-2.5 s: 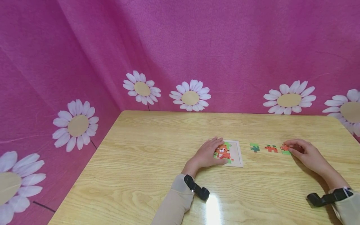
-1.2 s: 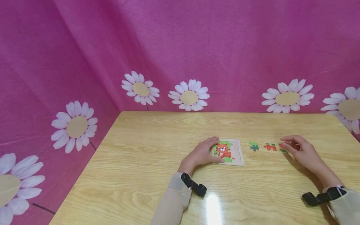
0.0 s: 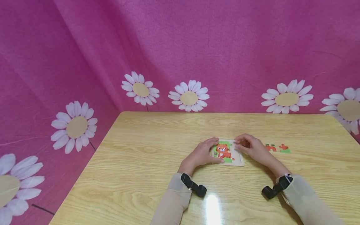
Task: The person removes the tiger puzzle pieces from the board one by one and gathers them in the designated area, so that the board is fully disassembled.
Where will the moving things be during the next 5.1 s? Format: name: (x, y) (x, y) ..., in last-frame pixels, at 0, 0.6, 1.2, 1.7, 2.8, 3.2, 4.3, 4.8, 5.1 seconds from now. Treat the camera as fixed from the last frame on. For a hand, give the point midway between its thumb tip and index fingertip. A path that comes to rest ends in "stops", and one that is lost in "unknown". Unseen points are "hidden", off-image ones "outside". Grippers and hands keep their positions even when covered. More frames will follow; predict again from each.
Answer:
green puzzle piece with orange tiger head top: (226, 144) (226, 144) (225, 144) (225, 144) (225, 144) (227, 144) (235, 148) (241, 150) (245, 152)
right hand: (235, 142) (228, 142) (227, 143) (227, 143) (229, 142) (230, 142) (238, 146) (244, 148) (248, 149)

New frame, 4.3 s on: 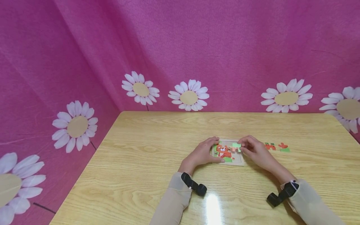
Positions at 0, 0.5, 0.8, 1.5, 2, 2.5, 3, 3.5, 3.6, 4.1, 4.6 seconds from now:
green puzzle piece with orange tiger head top: (235, 147) (241, 149) (245, 151) (252, 155) (256, 157) stops
right hand: (238, 145) (244, 147) (248, 148) (254, 152) (258, 154) (260, 154) (259, 155) (259, 155) (260, 156) (259, 156) (258, 158)

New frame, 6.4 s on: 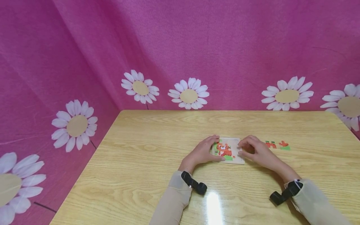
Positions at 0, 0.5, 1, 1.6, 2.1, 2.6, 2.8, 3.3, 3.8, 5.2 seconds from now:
orange puzzle piece with tiger face: (226, 149) (226, 149) (226, 149) (226, 148) (226, 147) (227, 148) (227, 148) (228, 148) (231, 149) (249, 151)
right hand: (237, 148) (230, 146) (226, 146) (227, 146) (227, 146) (227, 146) (229, 146) (229, 145) (231, 145) (249, 147)

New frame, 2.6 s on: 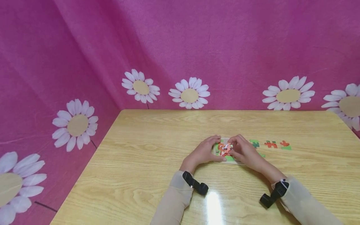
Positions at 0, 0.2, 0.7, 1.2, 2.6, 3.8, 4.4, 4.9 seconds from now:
orange puzzle piece with tiger face: (228, 148) (228, 148) (229, 148) (232, 149) (250, 151) (270, 155) (277, 156) (277, 156)
right hand: (228, 145) (230, 145) (230, 145) (232, 144) (250, 146) (269, 150) (276, 152) (277, 151)

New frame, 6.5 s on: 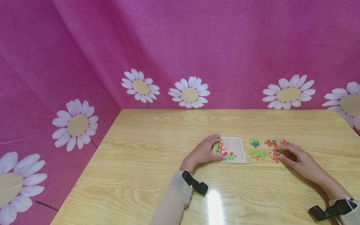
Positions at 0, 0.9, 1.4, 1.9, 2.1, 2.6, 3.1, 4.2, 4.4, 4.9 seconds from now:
right hand: (274, 151) (264, 150) (252, 149) (241, 151) (239, 150) (232, 151) (229, 153) (231, 152) stops

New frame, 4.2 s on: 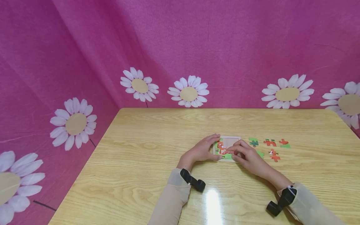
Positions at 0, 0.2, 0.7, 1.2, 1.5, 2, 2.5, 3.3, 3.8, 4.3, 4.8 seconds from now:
puzzle piece with tiger paws and green grass: (228, 155) (228, 155) (229, 154) (232, 154) (236, 153) (244, 153) (253, 154) (270, 154) (279, 154) (286, 155) (291, 155)
right hand: (230, 151) (230, 151) (230, 149) (233, 149) (237, 148) (244, 148) (253, 148) (270, 150) (278, 149) (285, 149) (290, 149)

